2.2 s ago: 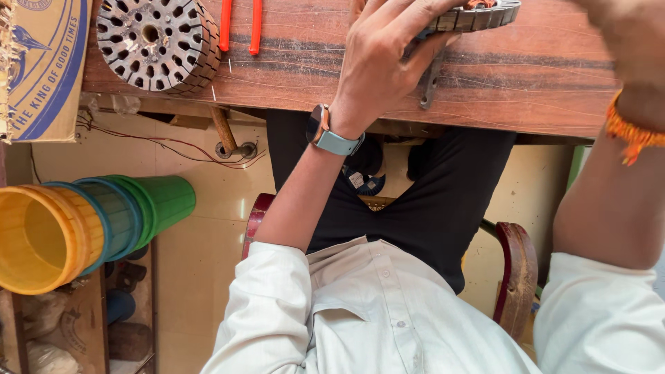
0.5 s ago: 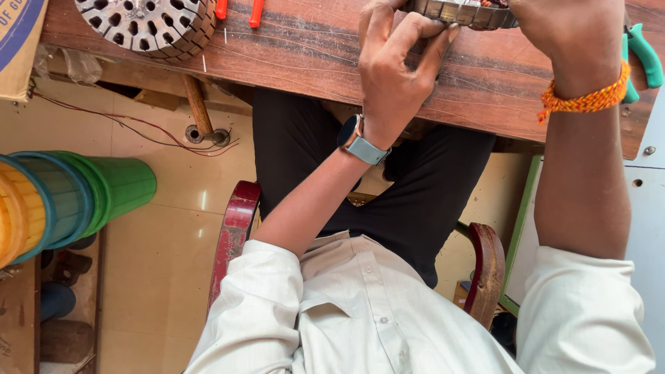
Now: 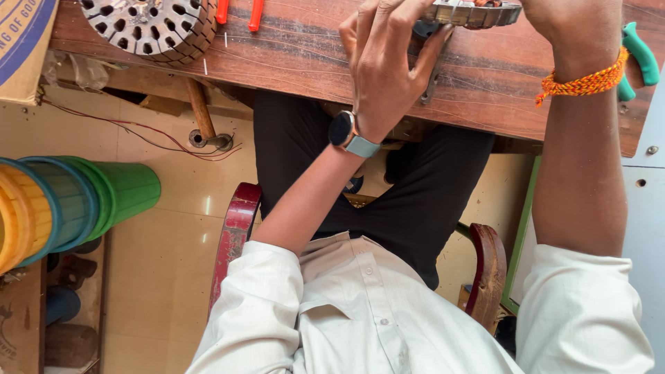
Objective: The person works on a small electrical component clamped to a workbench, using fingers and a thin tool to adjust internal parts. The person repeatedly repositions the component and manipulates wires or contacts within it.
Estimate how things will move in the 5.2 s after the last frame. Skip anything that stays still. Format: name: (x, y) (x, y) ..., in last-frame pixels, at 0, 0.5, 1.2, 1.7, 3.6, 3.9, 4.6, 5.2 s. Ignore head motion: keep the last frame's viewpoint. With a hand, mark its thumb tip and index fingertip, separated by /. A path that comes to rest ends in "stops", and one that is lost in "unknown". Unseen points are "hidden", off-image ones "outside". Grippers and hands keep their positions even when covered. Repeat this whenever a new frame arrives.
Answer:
slotted metal stator with copper windings: (473, 12) (474, 19) (475, 18) hidden (490, 21) (487, 22) (488, 22) (474, 24)
left hand: (449, 22)/(424, 7) (449, 34)/outside (446, 33)/(454, 2) unknown

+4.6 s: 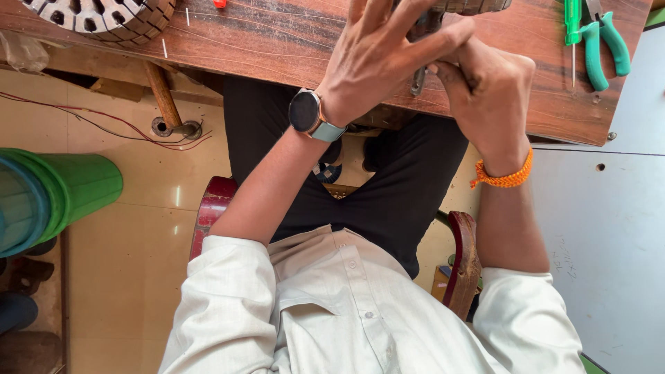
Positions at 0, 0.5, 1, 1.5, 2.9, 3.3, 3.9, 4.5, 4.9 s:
slotted metal stator with copper windings: (475, 6) (462, 8) (470, 4) (475, 7) (466, 10) (459, 7) (477, 6) (472, 5) (465, 9)
left hand: (422, 44)/(451, 23) (432, 33)/(419, 34) (435, 25)/(417, 28) (438, 24)/outside (439, 32)/(425, 29) (440, 31)/(423, 32) (442, 21)/outside (436, 17)/(429, 2) (439, 20)/(436, 1)
right hand: (439, 58)/(440, 58) (522, 9)/(514, 7) unknown

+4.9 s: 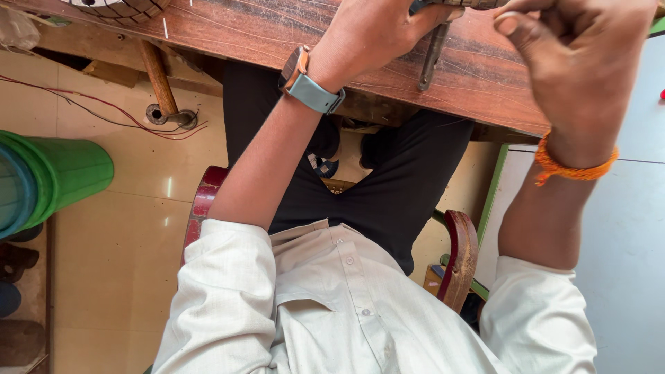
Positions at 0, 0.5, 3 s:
left hand: (448, 14)/outside (416, 9)/(438, 2) (424, 33)/outside
right hand: (508, 30)/(509, 33) (414, 79)/(411, 74) (427, 81)/(429, 72)

